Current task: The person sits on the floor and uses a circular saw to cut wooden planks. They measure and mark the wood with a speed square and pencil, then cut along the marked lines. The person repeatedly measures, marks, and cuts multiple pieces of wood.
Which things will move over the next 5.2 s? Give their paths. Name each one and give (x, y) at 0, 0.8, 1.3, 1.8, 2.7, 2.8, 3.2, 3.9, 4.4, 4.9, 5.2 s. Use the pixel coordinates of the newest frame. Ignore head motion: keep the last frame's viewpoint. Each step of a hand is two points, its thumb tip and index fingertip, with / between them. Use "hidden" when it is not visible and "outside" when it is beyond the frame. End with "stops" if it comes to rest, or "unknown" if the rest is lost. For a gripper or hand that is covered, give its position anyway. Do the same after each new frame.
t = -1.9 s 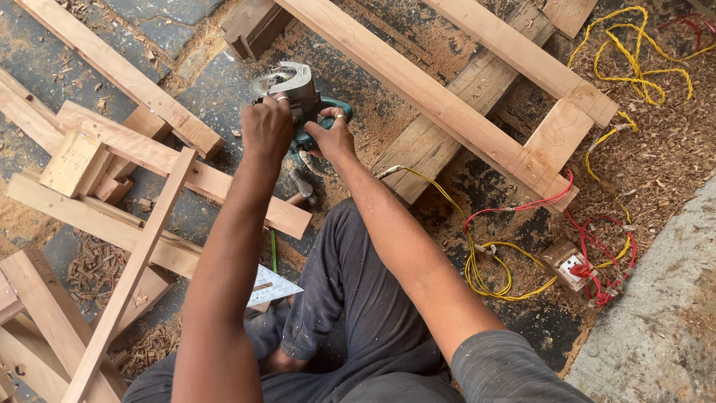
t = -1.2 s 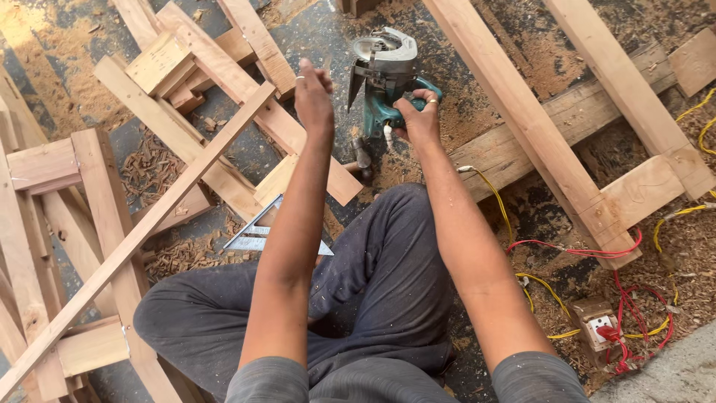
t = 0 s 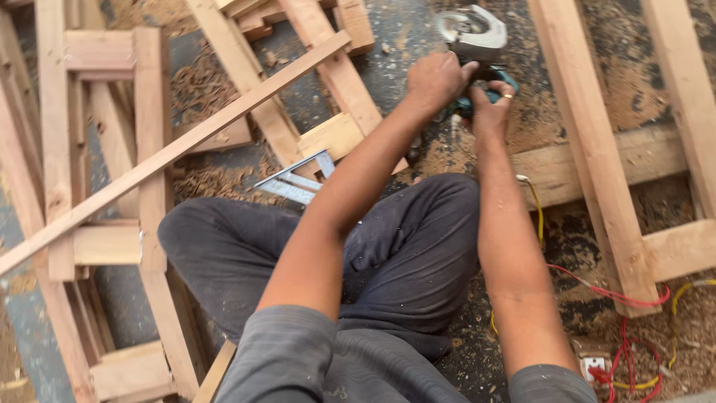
teal circular saw: (478, 58) (475, 59) (478, 58) (477, 53) (466, 55) (467, 55) (464, 53) (441, 58) (441, 64) (365, 95) (356, 100)
long thin wooden strip: (170, 153) (170, 153) (170, 153) (170, 153) (170, 153) (170, 153) (170, 153) (170, 153) (154, 192) (181, 188) (184, 187)
left hand: (472, 64)/(451, 73) (472, 68)/(453, 78) (462, 64)/(456, 63) (461, 65)/(452, 66) (451, 54)/(443, 84) (452, 54)/(443, 84) (461, 57)/(444, 78) (417, 88)/(401, 73) (248, 156)/(231, 139) (285, 146)/(269, 154) (291, 142)/(275, 149)
right hand: (472, 87)/(491, 82) (476, 88)/(494, 83) (470, 88)/(493, 82) (468, 89)/(492, 80) (465, 88)/(487, 75) (465, 89)/(488, 74) (466, 86)/(488, 73) (482, 63)/(476, 66) (473, 50)/(474, 54) (373, 23)/(375, 62) (356, 34)/(365, 71)

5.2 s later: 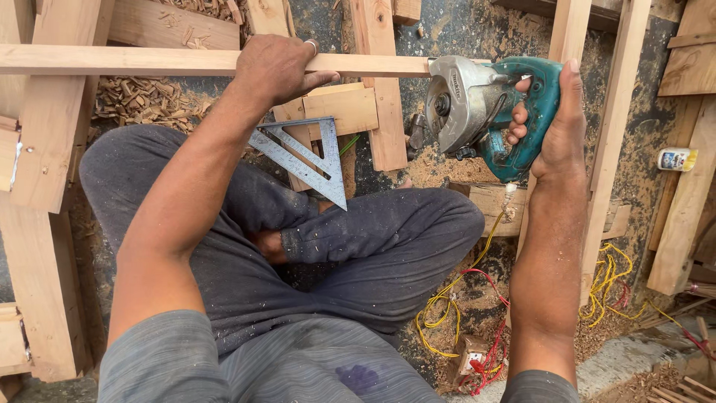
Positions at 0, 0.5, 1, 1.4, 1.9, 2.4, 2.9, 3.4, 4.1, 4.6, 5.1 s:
teal circular saw: (494, 110) (495, 108) (494, 108) (496, 106) (498, 106) (495, 104) (495, 101) (494, 93) (490, 97) (475, 123) (500, 128)
long thin wooden strip: (185, 63) (186, 64) (187, 61) (186, 63) (186, 65) (186, 68) (182, 67) (182, 74) outside stops
short wooden piece: hidden hidden hidden hidden hidden hidden hidden hidden (446, 106) (441, 110) outside
left hand: (336, 76)/(297, 64) (341, 78)/(305, 65) (345, 79)/(311, 65) (345, 80)/(313, 63) (348, 82)/(315, 66) (350, 84)/(317, 67) (350, 86)/(316, 68) (349, 96)/(315, 80) (356, 57)/(364, 35) (415, 95)/(415, 92) (287, 14)/outside
right hand: (580, 63)/(525, 88) (576, 57)/(521, 79) (573, 55)/(522, 80) (576, 53)/(525, 78) (575, 52)/(527, 77) (573, 50)/(528, 76) (573, 46)/(528, 74) (553, 40)/(523, 61) (535, 109)/(532, 115) (526, 151)/(495, 146) (575, 156)/(564, 160)

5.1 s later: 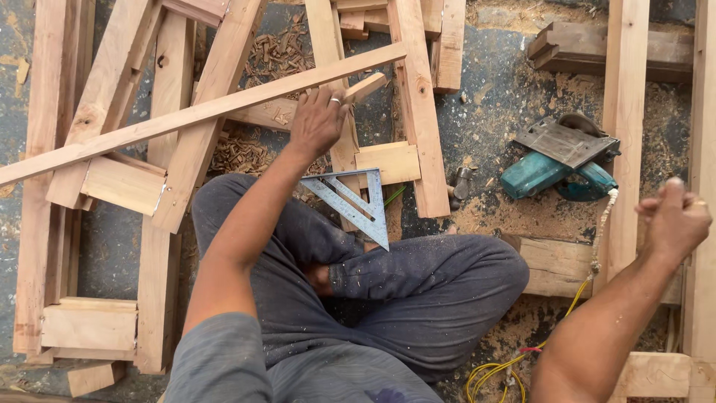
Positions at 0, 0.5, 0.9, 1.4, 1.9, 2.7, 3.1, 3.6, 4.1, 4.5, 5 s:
teal circular saw: (565, 159) (565, 159) (565, 159) (565, 159) (565, 159) (565, 159) (565, 159) (565, 159) (565, 159) (593, 161) (584, 171)
short wooden piece: (358, 91) (378, 81) (381, 88) (381, 88) (376, 87) (373, 85) (373, 84) (378, 91) (390, 85) (412, 74) (562, 134)
left hand: (351, 108)/(344, 94) (363, 94)/(365, 73) (368, 101)/(369, 82) (370, 103)/(368, 75) (354, 108)/(347, 86) (351, 107)/(346, 86) (361, 111)/(346, 75) (366, 108)/(359, 87) (370, 103)/(361, 86) (394, 100)/(376, 82) (544, 140)/(544, 131)
right hand: (662, 186)/(650, 191) (461, 149)/(462, 153) (446, 147)/(450, 149) (443, 149)/(447, 151) (434, 154)/(438, 155) (431, 154)/(435, 154) (429, 155)/(434, 157) (429, 164)/(434, 162) (673, 192)/(676, 187) (610, 204)/(626, 203) (575, 221)/(584, 202)

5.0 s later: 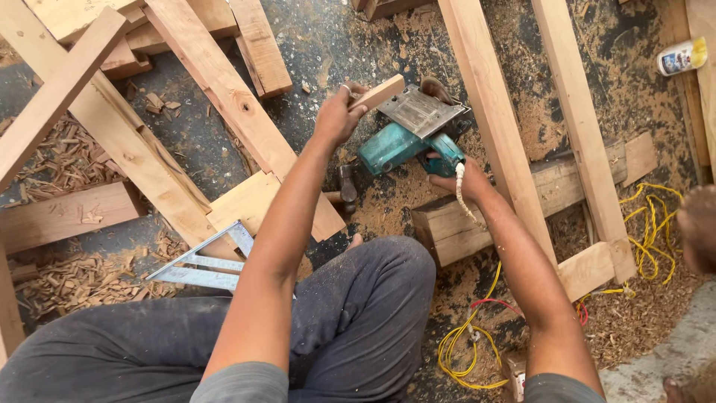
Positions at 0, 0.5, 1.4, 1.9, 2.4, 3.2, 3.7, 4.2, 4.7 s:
short wooden piece: (376, 95) (383, 98) (385, 96) (389, 96) stops
left hand: (364, 105)/(360, 94) (372, 110)/(373, 99) (373, 109)/(373, 96) (376, 108)/(377, 95) stops

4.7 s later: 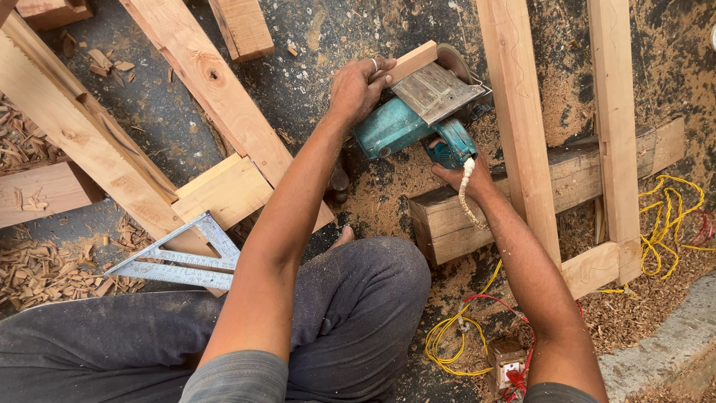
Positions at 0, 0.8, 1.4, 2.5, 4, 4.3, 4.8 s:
teal circular saw: (424, 109) (423, 105) (428, 103) (439, 85) stops
short wooden piece: (408, 64) (410, 63) (425, 72) (120, 118) (135, 70) (135, 67) (144, 70)
left hand: (390, 78)/(392, 63) (391, 79)/(394, 63) (408, 87)/(412, 70) (142, 119)/(113, 119) (127, 92)/(94, 72) (101, 83)/(91, 69) (158, 104)/(84, 63)
right hand: (433, 171)/(443, 151) (430, 167)/(439, 148) (430, 167)/(430, 140) (338, 148)/(334, 119) (270, 162)/(272, 131) (274, 160)/(275, 131) (292, 152)/(291, 127)

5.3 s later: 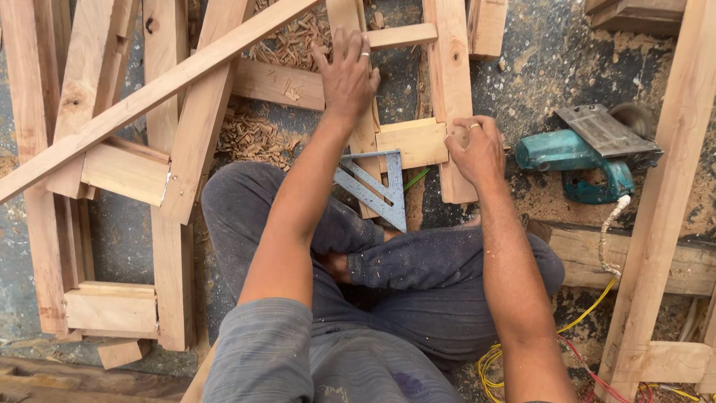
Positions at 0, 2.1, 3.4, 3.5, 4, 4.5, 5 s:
short wooden piece: (401, 36) hidden (372, 24) (383, 25) (383, 25) (407, 34) (409, 36)
right hand: (448, 138)/(458, 122) (451, 133)/(461, 123) (395, 1)/(408, 16) outside outside/(413, 0) outside/(394, 16) (452, 165)/(459, 166)

